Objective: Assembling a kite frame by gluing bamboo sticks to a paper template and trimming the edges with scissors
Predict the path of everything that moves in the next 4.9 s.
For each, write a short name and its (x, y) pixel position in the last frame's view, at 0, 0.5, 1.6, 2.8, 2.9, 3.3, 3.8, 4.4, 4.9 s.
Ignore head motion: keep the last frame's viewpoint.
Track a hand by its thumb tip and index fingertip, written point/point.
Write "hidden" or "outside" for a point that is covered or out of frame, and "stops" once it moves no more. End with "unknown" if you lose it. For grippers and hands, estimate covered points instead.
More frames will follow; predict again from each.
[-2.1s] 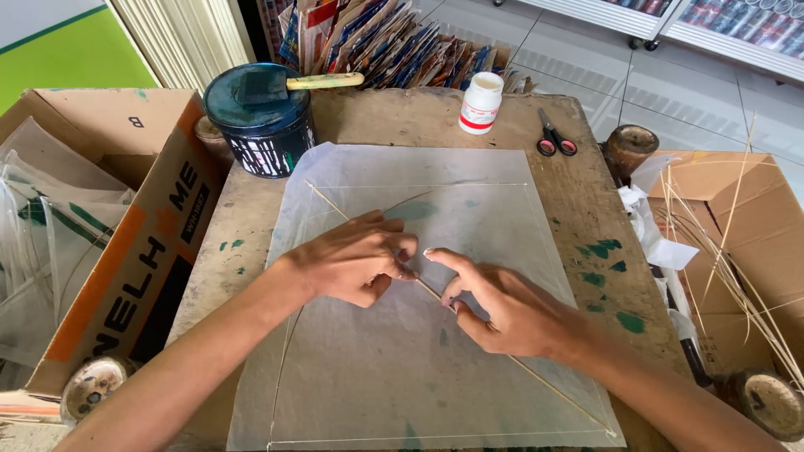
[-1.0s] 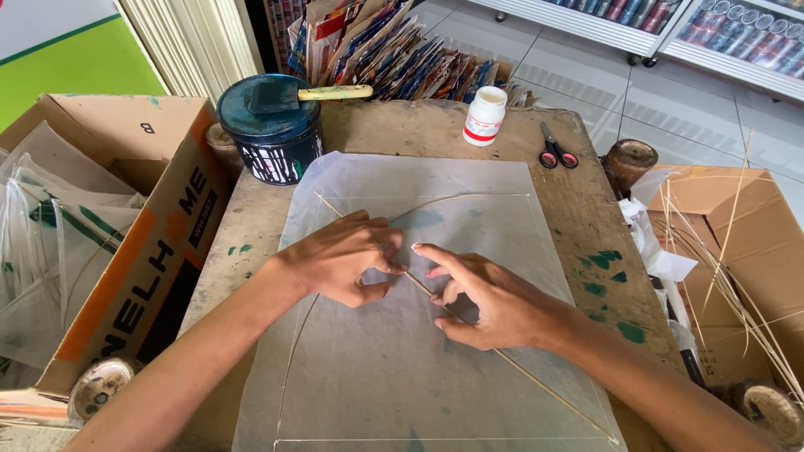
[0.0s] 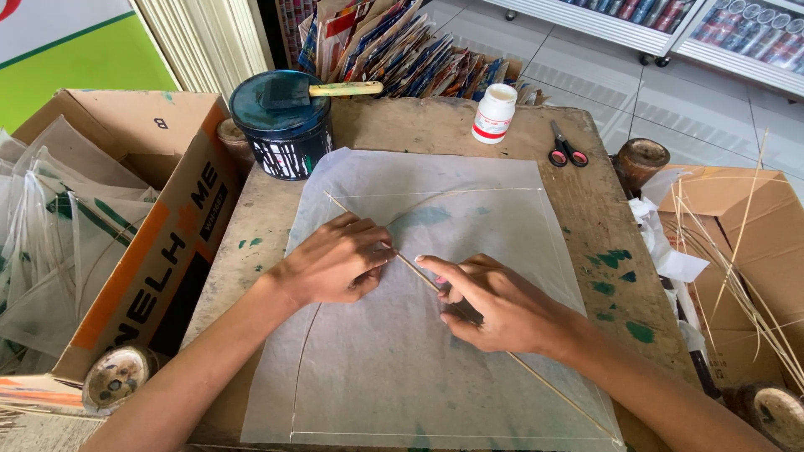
left hand: (379, 267)/(380, 267) (373, 258)/(376, 261) (361, 251)/(376, 252) (331, 223)/(354, 220) (328, 223)/(350, 216) (320, 228)/(343, 208) (320, 228)/(346, 215) (309, 224)/(335, 194) (319, 232)/(340, 221)
right hand: (447, 314)/(421, 260) (450, 307)/(417, 252) (435, 267)/(383, 233) (401, 248)/(368, 203) (401, 247)/(370, 202) (395, 246)/(364, 199) (390, 256)/(360, 204) (386, 248)/(355, 196) (385, 254)/(353, 199)

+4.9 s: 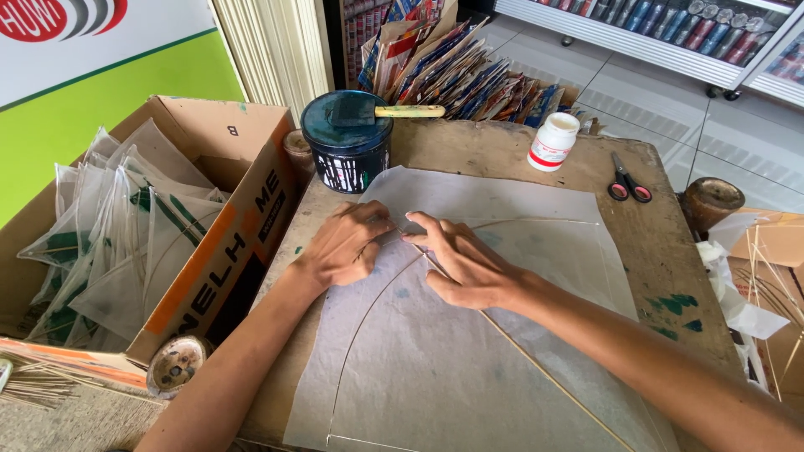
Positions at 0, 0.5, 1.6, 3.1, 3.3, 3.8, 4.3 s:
translucent white paper sheet: (482, 324) (482, 324) (482, 324) (473, 311) (471, 310) (474, 311) (478, 311)
bamboo kite frame with string: (481, 310) (482, 314) (476, 315) (461, 314) stops
left hand: (369, 247)/(389, 238) (379, 254)/(385, 245) (431, 255)/(399, 236) (576, 259)/(603, 215) (575, 258)/(604, 217) (579, 255)/(606, 215) (562, 251)/(583, 201)
right hand: (431, 275)/(405, 218) (443, 282)/(413, 224) (499, 269)/(464, 207) (609, 195)/(614, 194) (610, 195)/(614, 192) (612, 189)/(616, 192) (594, 212)/(637, 191)

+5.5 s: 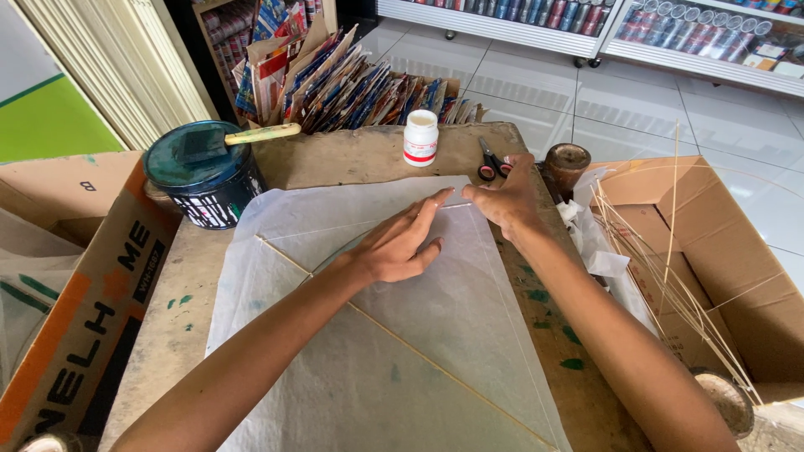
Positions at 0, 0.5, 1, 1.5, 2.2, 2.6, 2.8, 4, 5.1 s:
translucent white paper sheet: (377, 316) (381, 321) (355, 328) (355, 328) (355, 328) (352, 327) (353, 330) (357, 323) (369, 324)
bamboo kite frame with string: (367, 316) (370, 316) (371, 313) (371, 313) (363, 315) (360, 320) (357, 321) (347, 329) (376, 310)
left hand: (436, 240)/(451, 195) (420, 243)/(440, 209) (257, 341)/(269, 334) (176, 435)/(218, 431) outside outside outside outside (245, 265)/(256, 247)
right hand: (466, 191)/(509, 163) (471, 189)/(505, 151) (321, 349)/(309, 284) (246, 414)/(236, 372) (255, 426)/(228, 406) outside outside outside (308, 270)/(293, 227)

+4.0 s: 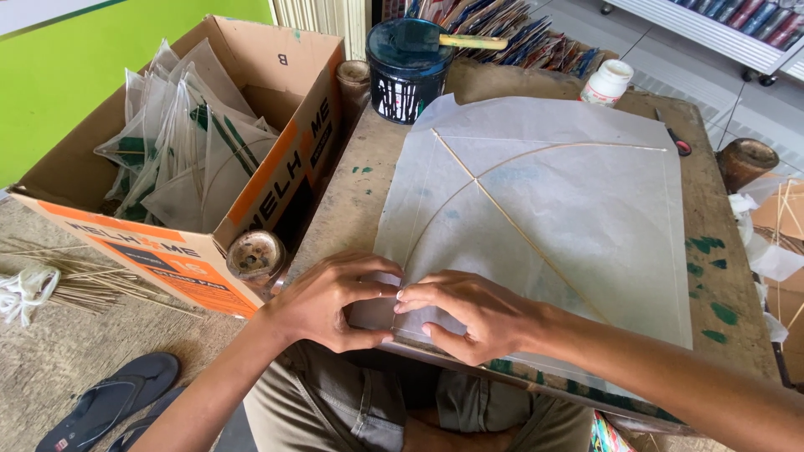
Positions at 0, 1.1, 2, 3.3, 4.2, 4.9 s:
translucent white paper sheet: (534, 223) (519, 238) (522, 235) (530, 217) (534, 218) (531, 224)
bamboo kite frame with string: (518, 229) (515, 234) (515, 230) (516, 208) (517, 224) (518, 224)
left hand: (392, 338)/(403, 297) (425, 155)/(437, 142) (428, 154)/(431, 110) (441, 258)/(446, 213) (420, 297)/(422, 245) (399, 295)/(412, 269)
right hand: (426, 325)/(391, 295) (480, 175)/(482, 132) (438, 151)/(448, 111) (463, 241)/(466, 220) (443, 319)/(429, 308) (452, 314)/(443, 310)

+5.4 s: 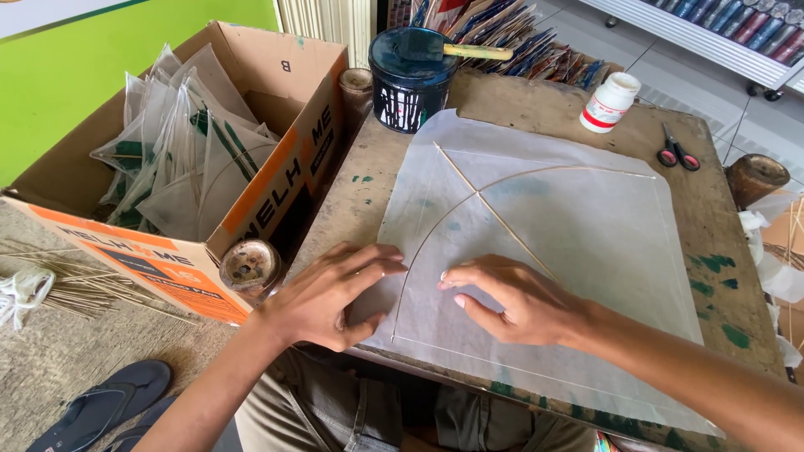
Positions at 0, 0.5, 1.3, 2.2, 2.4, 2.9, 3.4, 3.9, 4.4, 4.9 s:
translucent white paper sheet: (534, 245) (534, 245) (521, 241) (528, 253) (530, 261) (533, 278) stops
bamboo kite frame with string: (520, 244) (520, 244) (514, 241) (517, 249) (518, 252) (519, 263) stops
left hand: (379, 317)/(404, 278) (364, 301)/(397, 297) (346, 344)/(373, 328) (367, 319)/(391, 323) (364, 321)/(384, 333) (363, 327)/(378, 341) (364, 330)/(370, 333) (362, 329)/(369, 325) (369, 344)/(376, 338) (389, 352)/(391, 347)
right hand: (459, 297)/(438, 279) (459, 290)/(443, 268) (417, 309)/(399, 296) (431, 323)/(406, 304) (432, 331)/(404, 302) (428, 347)/(394, 302) (413, 362)/(387, 311) (400, 375)/(376, 316) (409, 388)/(372, 308) (426, 388)/(399, 318)

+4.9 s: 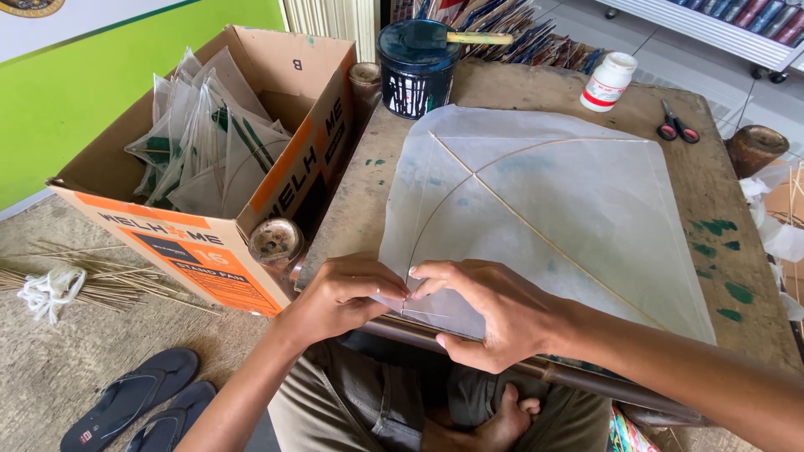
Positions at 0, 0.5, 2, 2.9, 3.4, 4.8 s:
translucent white paper sheet: (534, 223) (532, 224) (732, 215) outside (639, 176) (538, 245)
bamboo kite frame with string: (520, 222) (519, 223) (769, 252) (688, 38) (671, 194) (567, 236)
left hand: (405, 309)/(407, 303) (406, 315)/(406, 305) (503, 177)/(463, 132) outside outside (546, 158)/(547, 132)
right hand: (441, 338)/(414, 274) (441, 337)/(414, 271) (506, 180)/(519, 97) outside outside (684, 152)/(693, 168)

